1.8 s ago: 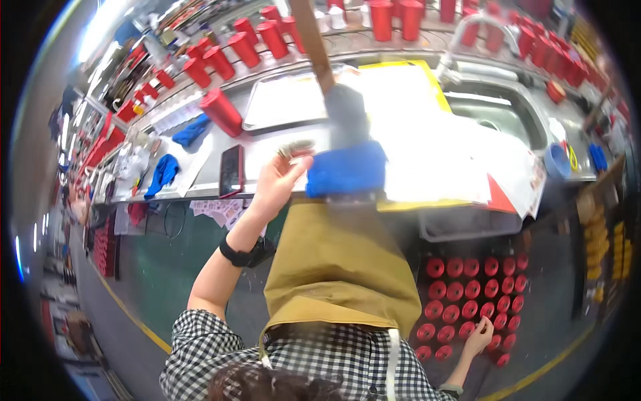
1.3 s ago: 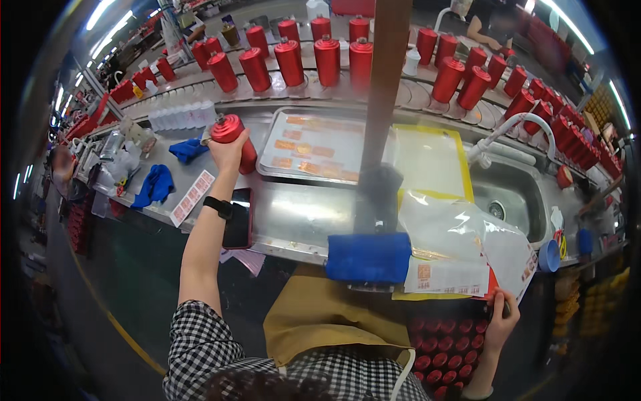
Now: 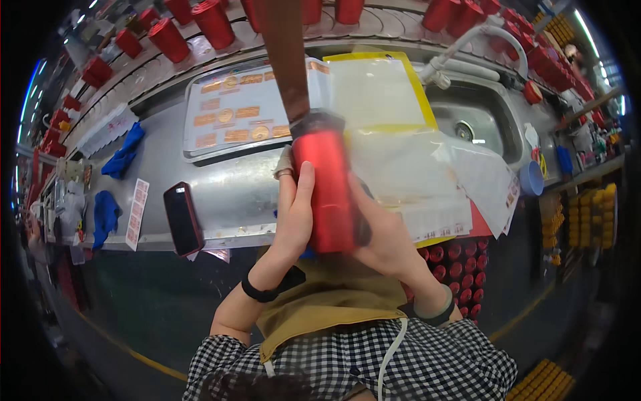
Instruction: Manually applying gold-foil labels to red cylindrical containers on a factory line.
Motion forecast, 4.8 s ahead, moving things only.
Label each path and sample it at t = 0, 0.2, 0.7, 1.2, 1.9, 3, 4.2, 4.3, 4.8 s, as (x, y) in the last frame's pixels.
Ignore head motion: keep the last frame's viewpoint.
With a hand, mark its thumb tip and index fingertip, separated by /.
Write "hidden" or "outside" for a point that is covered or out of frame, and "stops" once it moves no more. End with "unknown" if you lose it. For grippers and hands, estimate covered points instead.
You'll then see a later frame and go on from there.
red metal bottle: (327, 188) (322, 178) (337, 169) (338, 169) (354, 159) (339, 157) (322, 169) (349, 162) (330, 172)
small black squeegee: (362, 211) (380, 210) (420, 209) (380, 206) (398, 184) hidden hidden hidden hidden
left hand: (303, 163)/(301, 149) (326, 180)/(297, 148) (351, 181)/(321, 154) (244, 272)/(229, 264) (191, 237)/(184, 238) (174, 215)/(173, 218) (219, 207)/(212, 205) (210, 188)/(221, 178) (198, 204)/(198, 194)
right hand: (342, 240)/(351, 170) (347, 233)/(344, 173) (393, 213)/(393, 183) (363, 212)/(367, 160) (378, 195)/(383, 142) (373, 192)/(369, 137) (345, 208)/(350, 153) (365, 207)/(380, 151) (345, 214)/(363, 158)

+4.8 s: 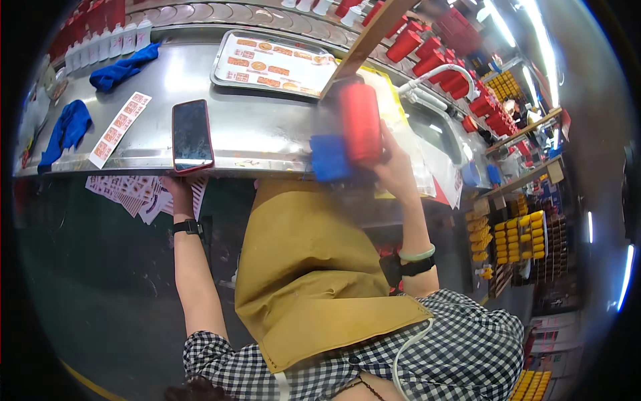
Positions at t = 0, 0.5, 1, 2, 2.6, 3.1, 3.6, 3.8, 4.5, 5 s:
red metal bottle: (360, 122) (361, 123) (360, 121) (359, 124) (362, 119) (368, 116) (382, 121) (381, 123) (361, 123) (390, 111)
gold-striped decal sheet: (194, 195) (194, 195) (189, 195) (183, 204) (181, 209) (189, 201) (212, 186) (206, 187) (204, 235) (317, 140)
small black squeegee: hidden hidden hidden (384, 162) (390, 148) (396, 144) (407, 154) (405, 155) (395, 171) (413, 183)
left hand: (166, 165)/(167, 157) (166, 164)/(171, 155) (170, 155)/(178, 149) (172, 161)/(178, 157) (197, 171)/(193, 167) (192, 164)/(188, 166) (221, 145)/(215, 139) (214, 176)/(210, 167) (232, 295)/(221, 281) (327, 222)/(310, 181)
right hand: (360, 162)/(381, 120) (360, 164)/(383, 122) (355, 162)/(380, 121) (361, 166)/(378, 124) (373, 155)/(386, 118) (378, 150)/(389, 114) (387, 158)/(399, 122) (379, 157)/(392, 120) (368, 168)/(376, 145) (380, 192)/(372, 181)

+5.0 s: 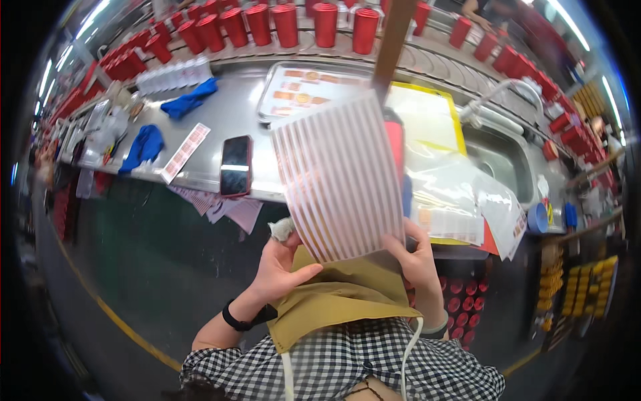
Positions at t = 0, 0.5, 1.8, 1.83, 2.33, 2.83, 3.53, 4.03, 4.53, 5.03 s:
red metal bottle: (395, 145) (395, 145) (395, 145) (395, 145) (395, 145) (395, 145) (394, 155) (389, 158) stops
gold-striped decal sheet: (339, 178) (379, 176) (506, 171) (506, 171) (506, 171) (504, 166) (503, 158) stops
small black squeegee: (432, 232) (452, 244) (492, 211) (491, 211) hidden hidden (464, 177) (460, 186) (454, 196) (448, 208)
left hand: (316, 261)/(308, 222) (352, 178)/(345, 157) (320, 166)/(314, 145) (322, 166)/(316, 145) unknown
right hand: (385, 239)/(381, 227) (442, 233)/(436, 223) (497, 186)/(495, 183) (489, 186)/(487, 181) (502, 197)/(505, 190) (490, 168)/(489, 167) (450, 176)/(451, 172) (415, 200)/(426, 202) (426, 198)/(431, 198) (431, 200)/(429, 203)

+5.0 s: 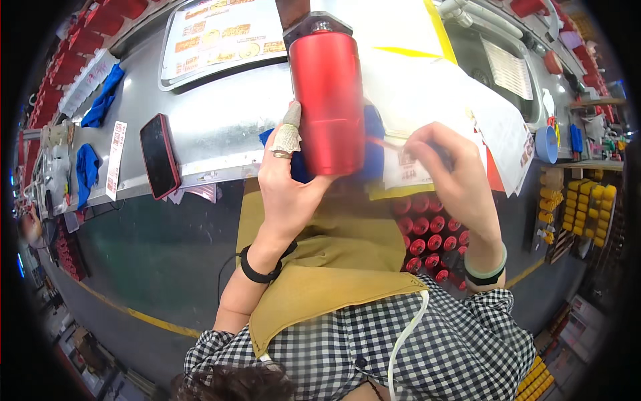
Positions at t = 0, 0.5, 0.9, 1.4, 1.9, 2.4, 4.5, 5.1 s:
thin gold-foil strip: (386, 144) (345, 173) (353, 172) (348, 171) (350, 170) (348, 170) stops
small black squeegee: (441, 157) (412, 177) (416, 174) (415, 171) (415, 171) (409, 170) (402, 166) (404, 170)
left hand: (340, 163)/(301, 109) (309, 177)/(293, 115) (325, 170)/(292, 113) (310, 167)/(285, 118) (318, 174)/(320, 168) (326, 168)/(316, 157) (330, 166)/(327, 162) (330, 168)/(310, 145)
right hand: (415, 147)/(411, 148) (383, 169)/(381, 170) (386, 169)/(390, 169) (382, 169)/(389, 169) (382, 167)/(388, 167) (376, 166)/(383, 166) (367, 165)/(373, 164) (370, 167)/(373, 167)

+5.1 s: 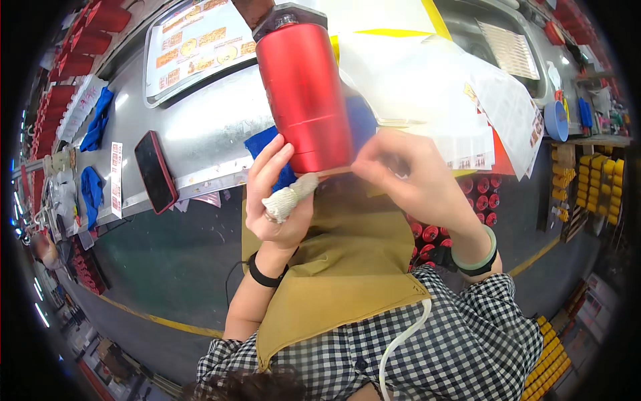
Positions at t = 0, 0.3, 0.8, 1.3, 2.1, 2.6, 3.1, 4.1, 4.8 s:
small black squeegee: (398, 165) (398, 164) (397, 163) (395, 161) (385, 162) (408, 154) (397, 165) hidden (386, 181)
left hand: (319, 168)/(292, 149) (318, 167)/(301, 152) (311, 168)/(291, 154) (312, 169)/(297, 155) (313, 166)/(308, 158) (314, 167)/(294, 146) (318, 168)/(320, 156) (335, 173)/(319, 159) (319, 171)/(325, 163)
right hand: (359, 165)/(363, 163) (360, 162)/(365, 162) (360, 162)/(366, 161) (360, 158)/(367, 159) (351, 163)/(363, 162) (374, 155)/(382, 147) (397, 157)/(384, 152) unknown

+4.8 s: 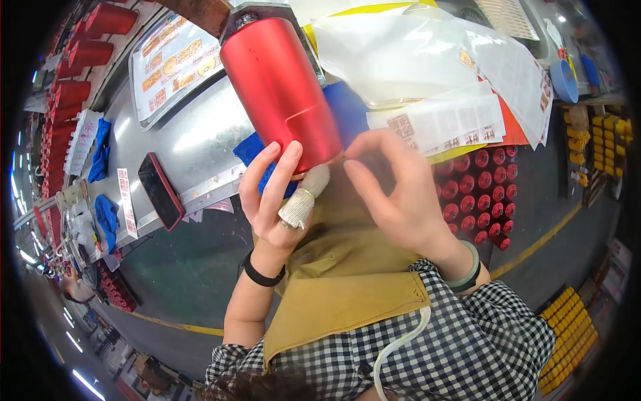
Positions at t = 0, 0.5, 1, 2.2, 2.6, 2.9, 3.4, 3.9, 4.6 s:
red metal bottle: (280, 95) (280, 97) (283, 94) (287, 96) (283, 98) (279, 108) (275, 110) (282, 104) (279, 103)
thin gold-foil strip: (329, 163) (327, 164) (321, 162) (324, 163) (315, 168) (312, 176) (307, 179) (312, 174) (307, 171)
small black squeegee: (378, 172) (425, 148) (415, 152) (423, 145) (415, 121) (449, 81) (484, 40) (502, 18) hidden
left hand: (308, 170)/(309, 163) (310, 167)/(319, 164) (317, 159)/(329, 154) (323, 154)/(296, 130) (313, 154)/(253, 109) (306, 165)/(252, 118) (296, 166)/(249, 118) (301, 163)/(250, 115) (305, 159)/(243, 114)
right hand: (354, 164)/(358, 153) (411, 131)/(414, 125) (403, 131)/(407, 124) (403, 131)/(413, 120) (392, 111)/(400, 104) (386, 41)/(385, 36) outside outside (537, 122)/(534, 102)

